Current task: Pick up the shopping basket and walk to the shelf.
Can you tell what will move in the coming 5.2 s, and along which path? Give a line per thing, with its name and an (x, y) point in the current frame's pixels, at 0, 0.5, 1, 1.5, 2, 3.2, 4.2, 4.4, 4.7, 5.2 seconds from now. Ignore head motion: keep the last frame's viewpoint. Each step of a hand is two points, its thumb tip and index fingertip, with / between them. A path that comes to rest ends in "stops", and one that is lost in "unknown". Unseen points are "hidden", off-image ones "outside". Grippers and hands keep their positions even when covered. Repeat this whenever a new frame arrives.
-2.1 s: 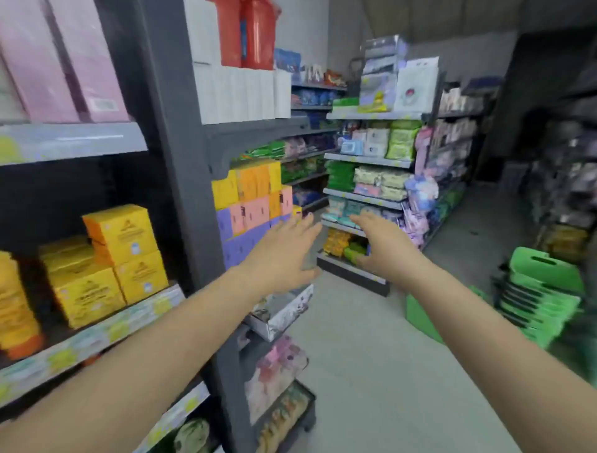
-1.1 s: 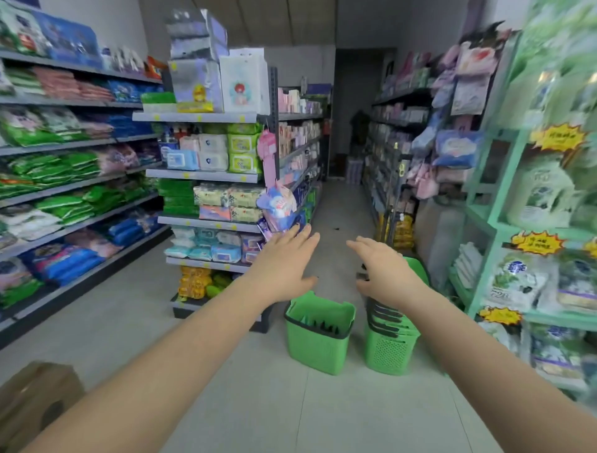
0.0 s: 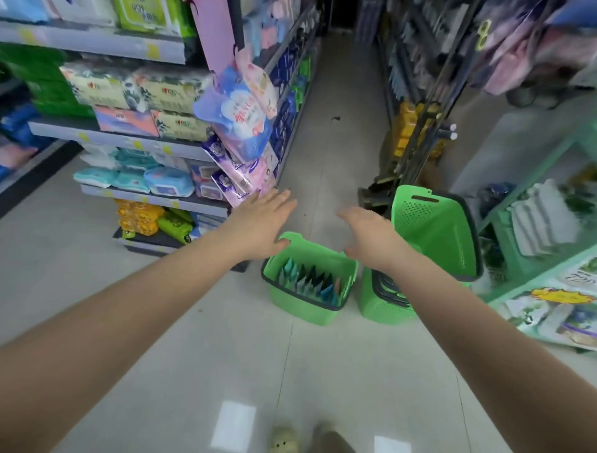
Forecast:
green shopping basket with black handle: (309, 280) (309, 280) (309, 280) (309, 280) (316, 288) (305, 290) (362, 367) (388, 427) outside outside
left hand: (291, 238)/(296, 191) (306, 222)/(307, 195) (307, 232)/(309, 212) (292, 257)/(296, 243) (277, 292)/(278, 286) (286, 248)/(283, 243) (373, 306)/(365, 287) (423, 360)/(419, 341) outside unknown
right hand: (347, 246)/(337, 206) (347, 228)/(333, 202) (342, 242)/(335, 227) (322, 271)/(321, 256) (312, 306)/(312, 302) (318, 264)/(323, 267) (401, 380)/(400, 389) outside outside unknown

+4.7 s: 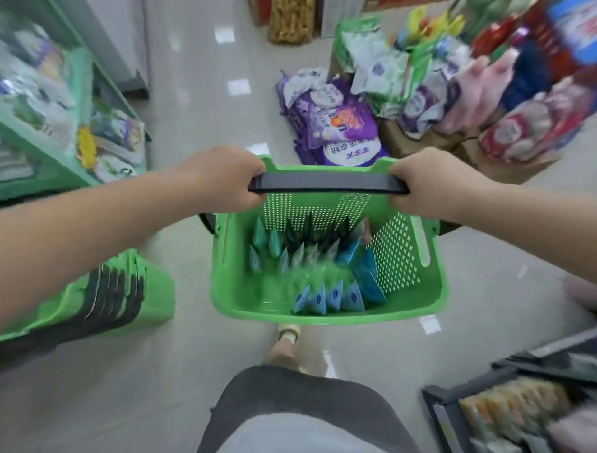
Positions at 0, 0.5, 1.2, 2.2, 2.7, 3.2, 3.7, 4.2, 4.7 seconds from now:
green shopping basket with black handle: (326, 243) (477, 174) outside outside outside outside outside outside outside
left hand: (264, 188)/(248, 187) (493, 54)/(480, 34) outside outside outside outside outside outside outside
right hand: (388, 192)/(407, 189) outside outside outside outside outside outside outside outside

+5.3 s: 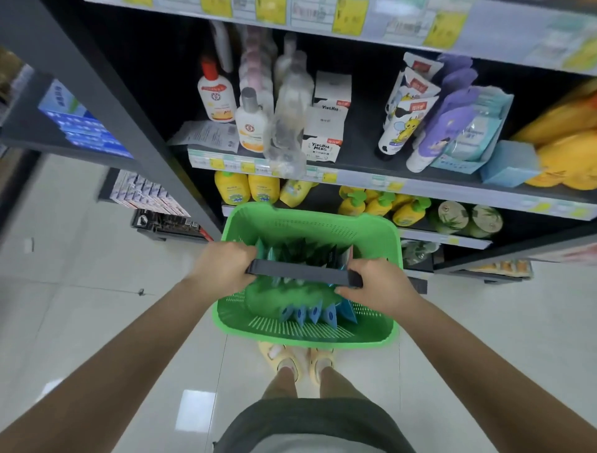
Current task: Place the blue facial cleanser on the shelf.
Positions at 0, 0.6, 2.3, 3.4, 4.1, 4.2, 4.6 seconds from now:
light blue Nivea cleanser tube: (287, 312) (287, 312) (295, 308) (371, 125) hidden hidden hidden
left hand: (241, 281)/(239, 271) (280, 308)/(268, 302) (283, 309)/(282, 312) outside/(451, 20) unknown
right hand: (336, 285)/(350, 279) (338, 334)/(342, 319) (372, 308)/(354, 288) (334, 175)/(348, 104) unknown

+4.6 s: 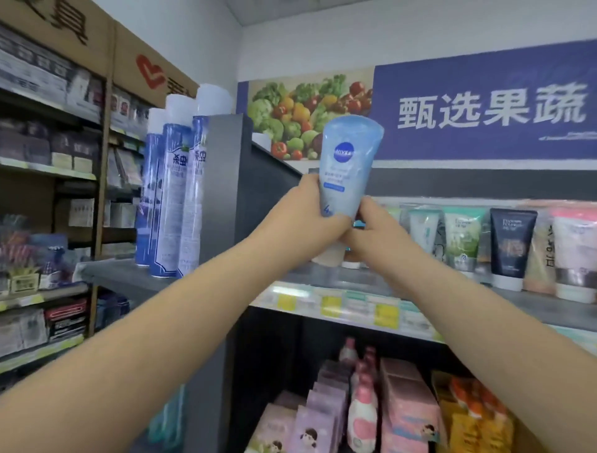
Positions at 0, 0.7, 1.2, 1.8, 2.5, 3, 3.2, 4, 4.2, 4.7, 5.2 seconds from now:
light blue Nivea cleanser tube: (341, 187) (314, 206) (319, 221) stops
left hand: (350, 208)/(335, 178) (324, 214)/(306, 208) (327, 226)/(317, 226) (328, 229)/(314, 228) (322, 250)/(319, 244) (320, 248)/(319, 246) (321, 249)/(318, 245) (327, 218)/(324, 230) (337, 216)/(326, 219) (390, 340)/(370, 270) outside
right hand: (322, 220)/(322, 194) (317, 218)/(314, 219) (325, 234)/(327, 228) (326, 237)/(331, 228) (317, 255)/(327, 241) (315, 255)/(324, 240) (316, 256)/(327, 240) (328, 224)/(345, 199) (340, 227)/(352, 193) (374, 344)/(367, 262) outside

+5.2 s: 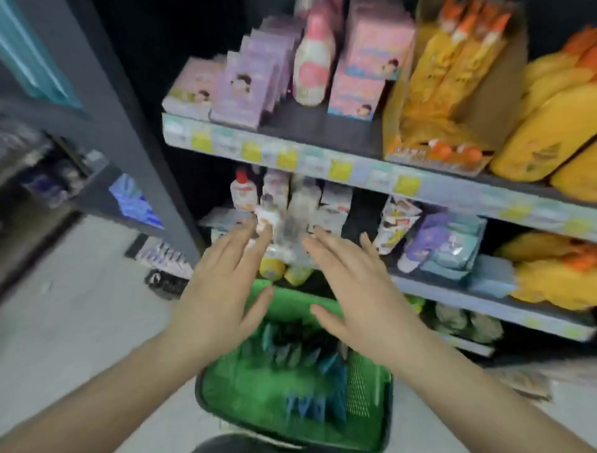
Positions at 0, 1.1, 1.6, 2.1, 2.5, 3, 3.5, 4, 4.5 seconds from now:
light blue Nivea cleanser tube: (290, 404) hidden hidden (304, 384) (333, 337) (334, 205) hidden hidden hidden
right hand: (309, 311)/(303, 234) (356, 372)/(343, 339) (368, 375)/(354, 342) (374, 374)/(358, 341) (339, 368)/(336, 311) (304, 248)/(312, 215) outside unknown

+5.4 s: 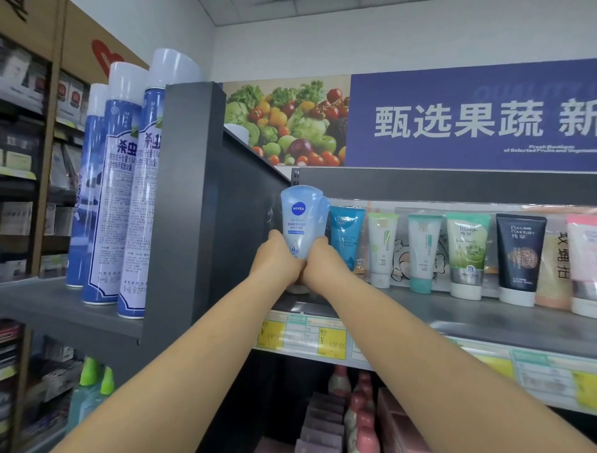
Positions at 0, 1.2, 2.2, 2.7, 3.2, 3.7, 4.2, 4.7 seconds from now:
light blue Nivea cleanser tube: (302, 232) (308, 251) stops
light blue Nivea cleanser tube: hidden hidden hidden hidden hidden hidden outside (380, 337)
left hand: (306, 255)/(288, 242) outside/(385, 437) unknown
right hand: (299, 256)/(314, 245) outside/(357, 447) unknown

